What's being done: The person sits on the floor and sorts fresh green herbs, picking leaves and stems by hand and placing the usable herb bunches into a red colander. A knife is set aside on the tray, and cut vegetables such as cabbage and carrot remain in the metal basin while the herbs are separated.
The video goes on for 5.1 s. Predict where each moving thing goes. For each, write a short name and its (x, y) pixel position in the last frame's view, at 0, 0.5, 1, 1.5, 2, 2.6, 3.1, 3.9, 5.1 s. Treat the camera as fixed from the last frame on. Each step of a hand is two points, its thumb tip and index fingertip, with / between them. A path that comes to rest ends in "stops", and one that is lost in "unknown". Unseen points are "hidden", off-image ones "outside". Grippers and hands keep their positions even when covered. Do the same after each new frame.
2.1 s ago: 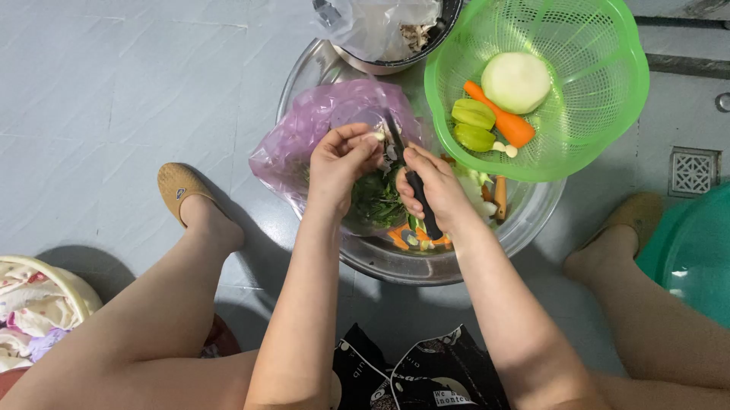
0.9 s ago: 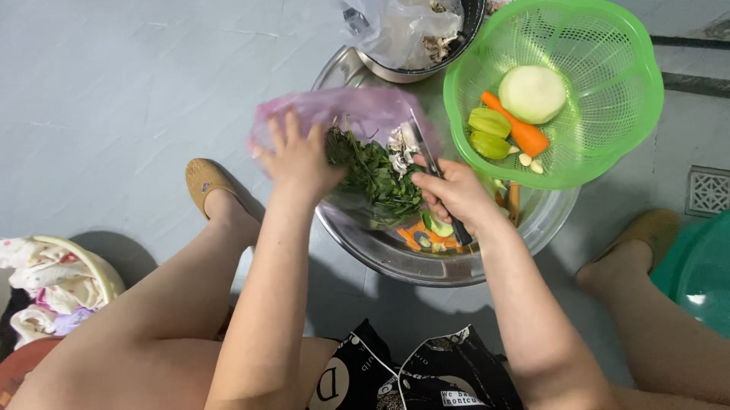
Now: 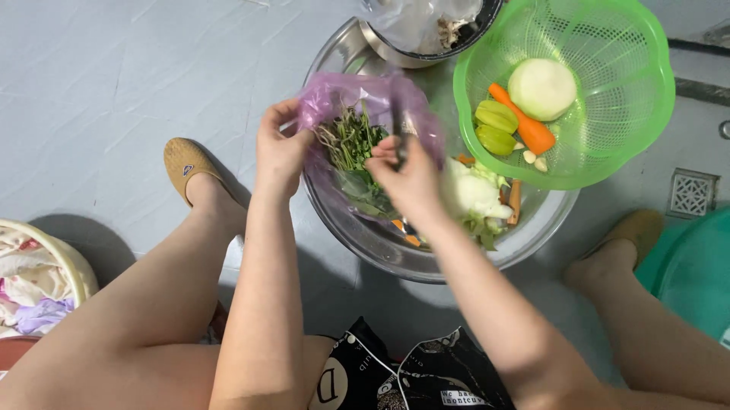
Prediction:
black-handled knife: (398, 131) (357, 104) (474, 156) (521, 193) (534, 202) (557, 219) stops
pink plastic bag of herbs: (367, 142) (364, 146) (348, 157) (374, 154) (372, 152) (368, 151) (369, 151) (379, 149) (379, 149)
green herb sprig: hidden hidden hidden hidden hidden hidden hidden (339, 130) (409, 149)
left hand: (312, 132)/(301, 103) (297, 154)/(295, 125) (361, 144)/(354, 143) (427, 247)/(426, 204) (368, 137)/(371, 105) (341, 134)/(361, 94) (345, 115)/(343, 91) (323, 80)/(318, 89) (391, 90)/(400, 86)
right hand: (371, 161)/(382, 147) (360, 156)/(383, 131) (482, 183)/(487, 198) (504, 207)/(522, 199) (517, 209)/(522, 184) (429, 142)/(431, 121) (372, 126)/(372, 129) (394, 208)/(393, 180) (428, 150)/(418, 140)

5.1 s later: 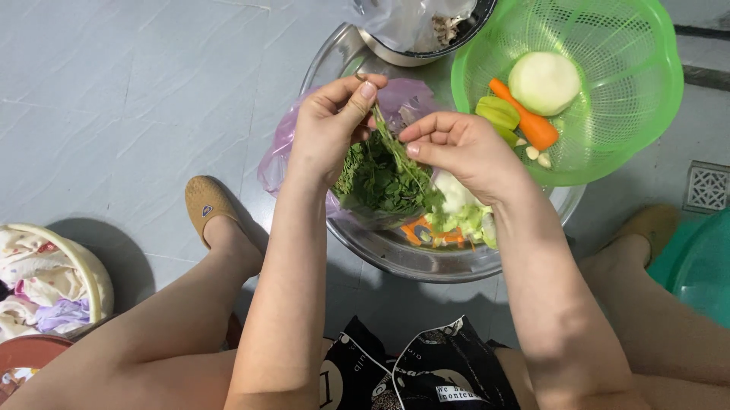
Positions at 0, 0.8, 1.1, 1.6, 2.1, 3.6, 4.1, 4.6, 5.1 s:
green herb sprig: (394, 148) (403, 138) (406, 138) (386, 135) (390, 137) (407, 137) (407, 136) (399, 140) (390, 134)
left hand: (372, 89)/(383, 83) (371, 106)/(371, 108) (369, 101)/(374, 100) (365, 103)/(366, 108) (371, 112)/(372, 118) (375, 100)/(378, 100) (380, 103)/(381, 104) (379, 102)/(377, 104) (369, 102)/(371, 96)
right hand: (413, 148)/(404, 138) (414, 145)/(406, 133) (422, 124)/(411, 129) (418, 134)/(424, 151) (455, 117)/(449, 140) (456, 139)/(458, 157) (441, 148)/(440, 163) (441, 153)/(437, 162) (445, 129)/(439, 133)

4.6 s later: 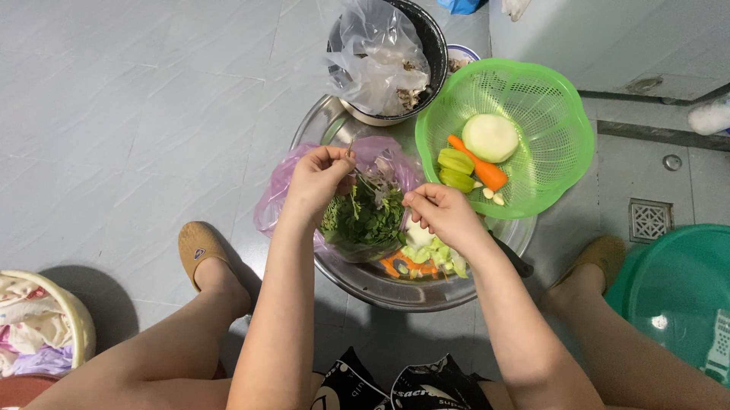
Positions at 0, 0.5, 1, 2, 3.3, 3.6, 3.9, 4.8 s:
green colander with vegetables: (504, 138) (504, 138) (504, 138) (504, 138) (504, 138) (504, 138) (504, 138) (498, 152)
green herb sprig: (372, 189) (363, 185) (317, 181) (332, 185) (429, 221) (447, 253) (509, 277) (511, 257)
left hand: (353, 158)/(352, 160) (344, 158)/(346, 153) (296, 153)/(300, 149) (312, 168)/(314, 170) (353, 184)/(351, 192) (383, 168)/(364, 177) (446, 172)/(425, 199) (450, 216)/(427, 218)
right hand: (408, 200)/(406, 208) (409, 180)/(405, 183) (408, 158)/(401, 176) (384, 169)/(382, 176) (420, 177)/(417, 178) (422, 212)/(420, 215) (464, 227)/(465, 235) (518, 205)/(515, 215)

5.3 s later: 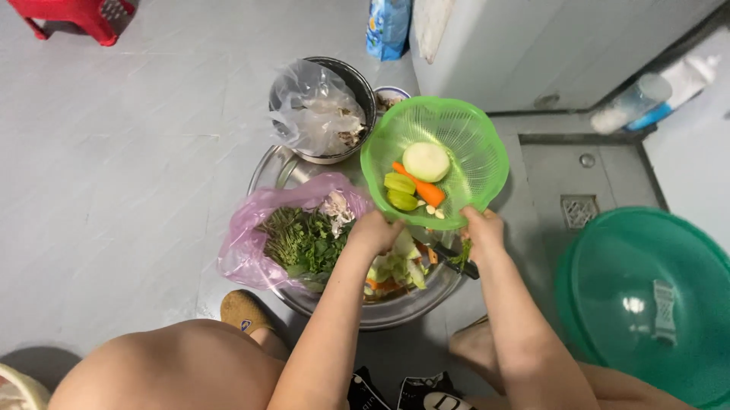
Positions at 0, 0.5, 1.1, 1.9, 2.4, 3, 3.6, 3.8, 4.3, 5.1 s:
green colander with vegetables: (435, 162) (528, 134) (679, 256) (628, 293) (614, 302) (694, 276) stops
green herb sprig: (462, 253) (541, 247) (672, 373) hidden hidden hidden hidden hidden hidden hidden
left hand: (406, 222)/(394, 232) (436, 218)/(421, 207) (488, 241)/(474, 224) (519, 256)/(505, 241) (637, 305)/(615, 304) (536, 318)/(533, 320) (552, 285)/(543, 286) (575, 271)/(565, 273) (557, 258)/(554, 259) (598, 240)/(592, 243)
right hand: (465, 209)/(467, 210) (552, 199)/(553, 209) (686, 325)/(681, 335) (615, 332)/(601, 343) (576, 344)/(570, 356) outside outside outside outside outside

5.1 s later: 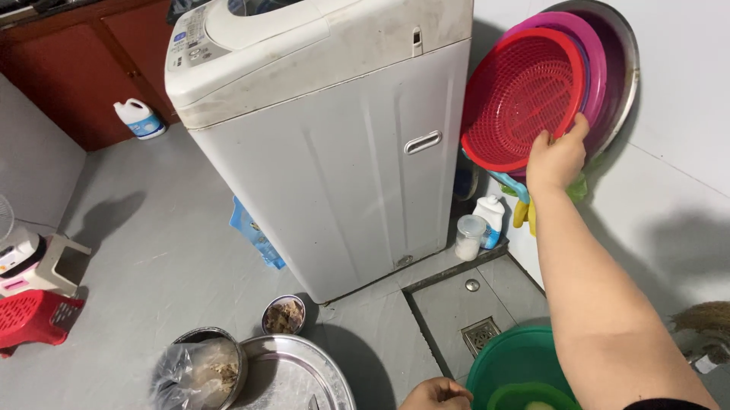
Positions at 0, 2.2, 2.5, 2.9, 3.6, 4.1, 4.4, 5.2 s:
red colander: (525, 100) (392, 244) (341, 351) (334, 380) (333, 354) stops
green herb sprig: hidden hidden (415, 394) (405, 398) outside outside outside outside
left hand: (463, 397)/(464, 398) outside outside outside outside outside outside outside
right hand: (545, 131)/(576, 115) (451, 267)/(455, 251) (398, 354)/(394, 342) (386, 364)/(387, 358) (378, 326)/(384, 326) outside outside outside

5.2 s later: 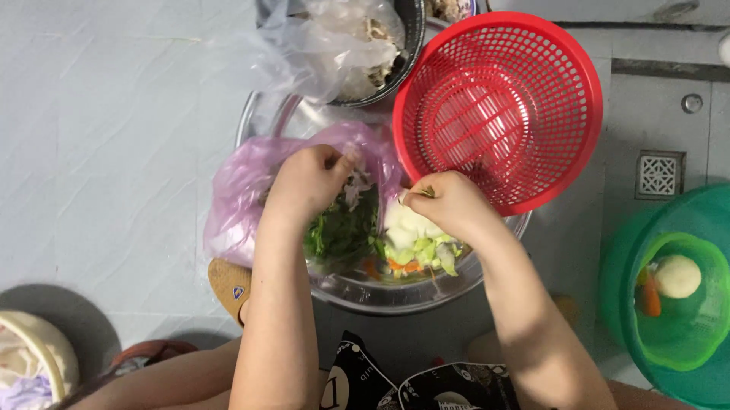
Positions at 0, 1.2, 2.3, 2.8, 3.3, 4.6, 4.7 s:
leafy herb stalk: hidden hidden (275, 206) (269, 206) (276, 206) (268, 223) (283, 216)
left hand: (354, 157)/(341, 164) (285, 187)/(282, 179) (260, 199)/(250, 182) (232, 192)/(227, 184) (258, 202)/(240, 204) (246, 192)/(246, 190) (264, 193)/(264, 189)
right hand: (408, 202)/(412, 202) (337, 202)/(340, 196) (327, 202)/(322, 186) (273, 181)/(276, 179) (328, 226)/(322, 206) (298, 212)/(293, 200) (291, 215)/(285, 208)

